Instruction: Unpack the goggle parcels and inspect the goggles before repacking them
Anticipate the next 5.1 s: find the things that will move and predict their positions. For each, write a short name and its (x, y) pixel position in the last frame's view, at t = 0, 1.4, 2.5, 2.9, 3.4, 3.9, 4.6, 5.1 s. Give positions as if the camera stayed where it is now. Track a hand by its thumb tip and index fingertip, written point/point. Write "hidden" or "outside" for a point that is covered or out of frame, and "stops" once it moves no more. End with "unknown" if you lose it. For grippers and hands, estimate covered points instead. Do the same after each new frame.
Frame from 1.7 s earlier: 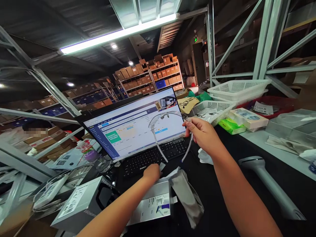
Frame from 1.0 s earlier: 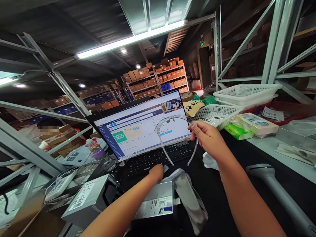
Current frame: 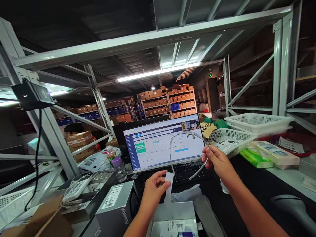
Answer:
clear safety goggles: (188, 136) (177, 145) (171, 174) (169, 165) (195, 149) (206, 148) (180, 167) (165, 202)
translucent protective film strip: (169, 186) (160, 186) (158, 191) (172, 180) (199, 151) (210, 149) (186, 173) (173, 200)
white soft sleeve bag: (187, 194) (187, 194) (187, 194) (187, 194) (192, 190) (182, 189) (168, 188) (152, 201)
left hand: (172, 180)/(167, 172) (158, 181)/(161, 178) (150, 180)/(154, 183) (154, 182)/(156, 183) (188, 177)/(186, 180) unknown
right hand: (205, 147)/(203, 153) (195, 159)/(195, 168) (185, 177)/(184, 183) (182, 168)/(184, 174) (211, 147)/(208, 144) (220, 143)/(217, 142) (200, 162)/(194, 161) (182, 198)/(177, 196)

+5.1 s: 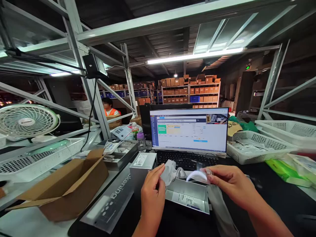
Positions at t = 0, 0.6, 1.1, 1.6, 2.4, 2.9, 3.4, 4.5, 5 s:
clear safety goggles: (189, 174) (184, 197) (191, 180) (181, 191) (176, 198) (173, 192) (175, 189) hidden hidden
translucent protective film strip: (197, 176) (185, 184) (196, 184) (188, 187) (180, 190) (176, 188) (182, 188) hidden hidden
white soft sleeve bag: (169, 173) (165, 180) (166, 182) (168, 181) (163, 192) (165, 194) (169, 185) (198, 173) (207, 154)
left hand: (160, 177)/(167, 168) (156, 192)/(152, 183) (161, 195)/(168, 180) (164, 193)/(167, 172) (162, 204)/(153, 186) (161, 196)/(163, 194) (166, 185)/(159, 184) (192, 176)/(197, 169) (211, 177)/(219, 175)
right hand: (206, 176)/(199, 174) (206, 193)/(194, 190) (214, 181)/(208, 181) (200, 192)/(194, 193) (194, 197)/(185, 199) (187, 191)/(186, 200) (190, 190)/(191, 199) (197, 175)/(197, 179) (218, 158)/(215, 161)

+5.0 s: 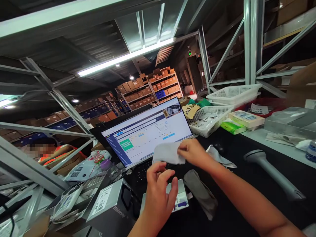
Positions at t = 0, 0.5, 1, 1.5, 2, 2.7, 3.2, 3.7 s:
white soft sleeve bag: (168, 153) (180, 133) (181, 133) (171, 150) (191, 185) (194, 216) (195, 209) hidden
grey drawstring pouch: (201, 192) (201, 192) (160, 168) (166, 224) (166, 220) (157, 212) (155, 208) (159, 201)
left hand: (171, 179)/(175, 174) (197, 164)/(191, 164) (160, 185)/(165, 183) outside (145, 228)/(158, 210) outside/(158, 196) outside/(163, 197) (164, 230)/(164, 200)
right hand: (178, 152)/(177, 156) (193, 133)/(188, 132) (194, 134)/(189, 133) (182, 150)/(185, 155) (198, 184)/(197, 181) (208, 227)/(199, 225) (203, 218)/(194, 214) unknown

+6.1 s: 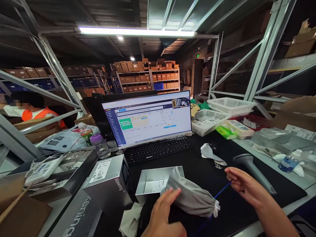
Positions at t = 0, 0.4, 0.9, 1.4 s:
grey drawstring pouch: (190, 196) (189, 185) (179, 175) (202, 166)
left hand: (171, 225)/(180, 216) (172, 193)/(174, 198) (173, 183)/(175, 185) unknown
right hand: (229, 170)/(225, 172) (223, 165)/(219, 157) (186, 190)/(175, 165) (208, 163)/(203, 149)

